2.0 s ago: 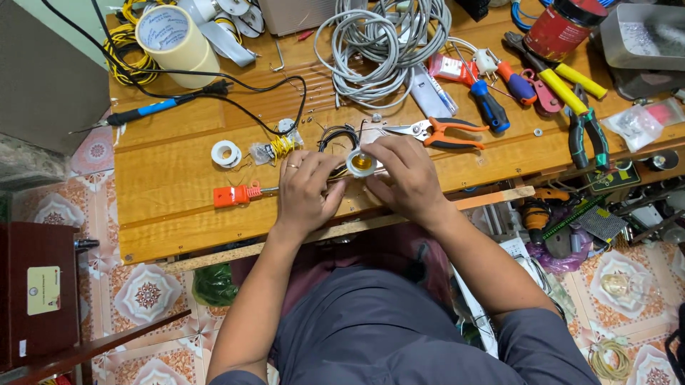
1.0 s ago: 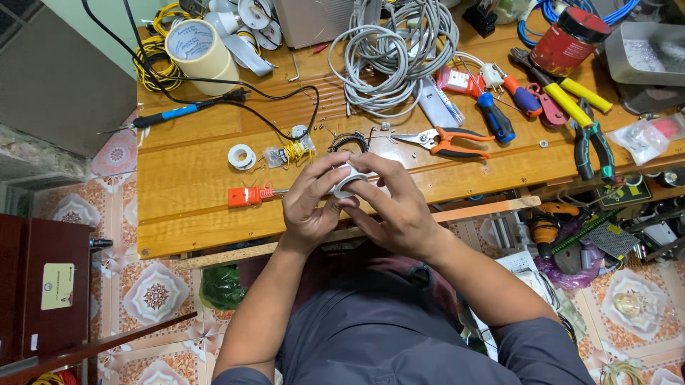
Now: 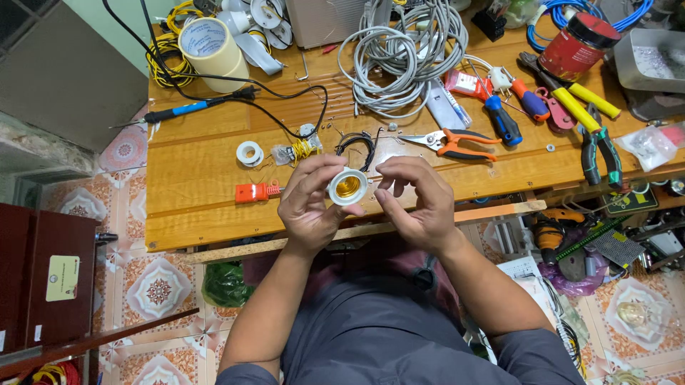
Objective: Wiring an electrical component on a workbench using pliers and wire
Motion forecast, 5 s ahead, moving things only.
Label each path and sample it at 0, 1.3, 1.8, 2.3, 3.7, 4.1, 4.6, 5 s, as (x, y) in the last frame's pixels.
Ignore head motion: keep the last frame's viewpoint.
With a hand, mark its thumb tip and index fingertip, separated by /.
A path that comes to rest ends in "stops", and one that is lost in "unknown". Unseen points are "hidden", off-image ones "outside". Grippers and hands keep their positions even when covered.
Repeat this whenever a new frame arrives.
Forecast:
white lamp socket with brass interior: (348, 187) (320, 164) (307, 135) (317, 124) (331, 123) (331, 124) (324, 147) (321, 148)
orange plug with flexible neck and white cap: (257, 192) (257, 194) (324, 164) (324, 166) (335, 163) (340, 162) (347, 160) (347, 162)
left hand: (362, 212)/(337, 167) (339, 170)/(308, 145) (329, 146)/(299, 121) (318, 134)/(308, 105) (323, 127)/(318, 104) (327, 131)/(319, 106) (352, 143)/(342, 133) (343, 138)/(343, 135)
right hand: (377, 187)/(381, 170) (344, 159)/(341, 153) (347, 131)/(340, 128) (343, 139)/(343, 128) (349, 139)/(349, 137) stops

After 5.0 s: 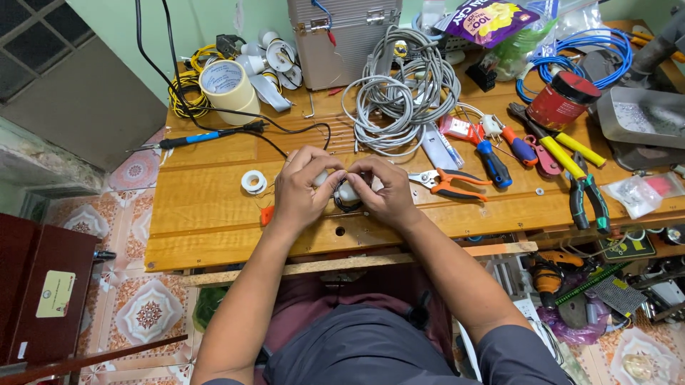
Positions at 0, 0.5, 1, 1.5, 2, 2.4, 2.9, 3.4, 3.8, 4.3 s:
white lamp socket with brass interior: (321, 179) (315, 181) (319, 172) (326, 167) (338, 168) (340, 168) (341, 168) (332, 162) (329, 161) (323, 175)
left hand: (342, 171)/(342, 168) (339, 173)/(339, 170) (303, 147)/(322, 153) (309, 145)/(325, 147) (330, 150)/(327, 143) (333, 151)/(327, 142) (335, 151)/(329, 141) (348, 155)/(325, 140) (338, 151)/(330, 142) (347, 170)/(348, 168)

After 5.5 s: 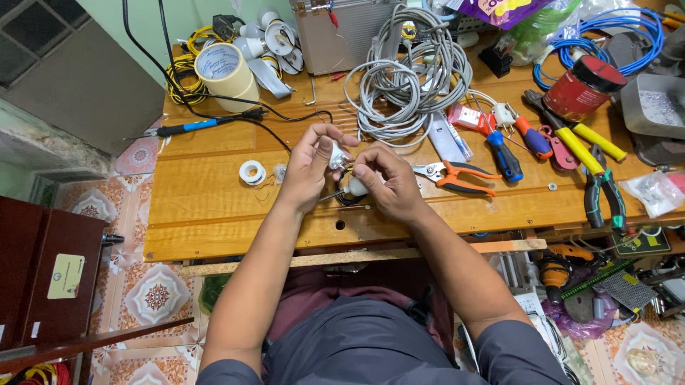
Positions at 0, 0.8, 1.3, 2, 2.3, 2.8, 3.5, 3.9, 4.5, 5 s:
white lamp socket with brass interior: (337, 156) (342, 155) (339, 151) (338, 149) (348, 146) (349, 160) (358, 169) (359, 168) (356, 168) (352, 166)
orange plug with flexible neck and white cap: (342, 191) (346, 189) (347, 190) (347, 188) (354, 182) (357, 181) (278, 215) (279, 213) (355, 196) (354, 196)
left hand: (328, 135)/(341, 135) (337, 138)/(343, 129) (347, 143)/(345, 128) (360, 146)/(353, 130) (350, 151)/(350, 123) (361, 168)/(348, 164) (359, 173)/(364, 171) (360, 171)/(367, 170) (361, 182)/(360, 168) (363, 182)/(359, 170)
right hand: (356, 164)/(357, 168) (356, 163)/(356, 166) (356, 163)/(357, 166) (356, 160)/(357, 160) (362, 151)/(362, 151) (361, 158)/(359, 159) (361, 167)/(361, 166) stops

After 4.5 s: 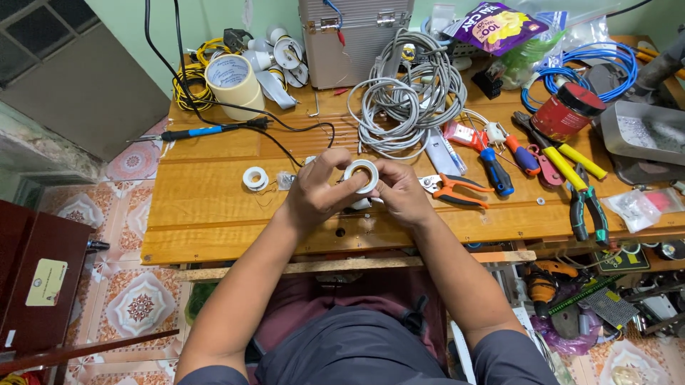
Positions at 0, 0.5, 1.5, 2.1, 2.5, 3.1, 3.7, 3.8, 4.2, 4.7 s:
white lamp socket with brass interior: (361, 176) (358, 174) (355, 175) (355, 168) (357, 163) (351, 167) (360, 180) (360, 183) (365, 185) (371, 188)
orange plug with flexible neck and white cap: (359, 203) (357, 204) (355, 204) (356, 200) (285, 226) (279, 229) (284, 227) stops
left hand: (366, 190)/(365, 176) (369, 189)/(366, 177) (363, 186)/(364, 180) (373, 185)/(361, 155) (374, 178)/(363, 139) (361, 177)/(357, 141) (361, 185)/(371, 159) (359, 186)/(371, 164) (365, 184)/(372, 161) (377, 206)/(377, 169)
right hand: (364, 180)/(361, 179) (365, 175)/(362, 176) (365, 176)/(360, 179) (364, 172)/(362, 172) (366, 166)/(364, 165) (359, 176)/(359, 166) (388, 161)/(385, 152) (402, 161)/(401, 150) (368, 195)/(367, 188) (375, 193)/(371, 192)

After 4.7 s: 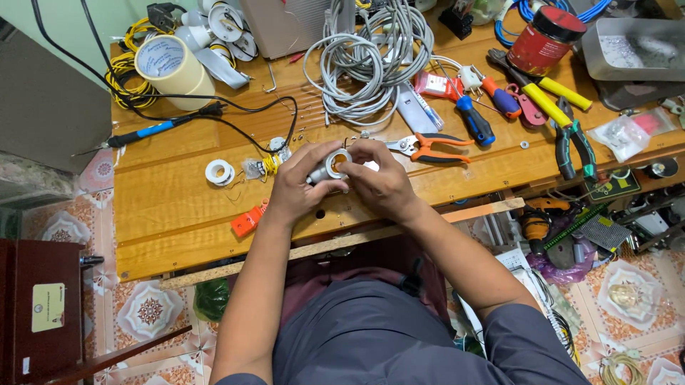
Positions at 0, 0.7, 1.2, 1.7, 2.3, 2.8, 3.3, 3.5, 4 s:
orange and purple screwdriver: (502, 98) (502, 98) (493, 85) (453, 135) (368, 174) (362, 171) (358, 172) (359, 175) (501, 107)
right hand: (343, 169)/(339, 169) (495, 98)/(499, 84) (488, 90)/(497, 78) (437, 136)/(438, 120) (368, 175)/(365, 173) (366, 173)/(365, 172) (362, 176)/(360, 174) (366, 176)/(366, 177) (488, 102)/(497, 93)

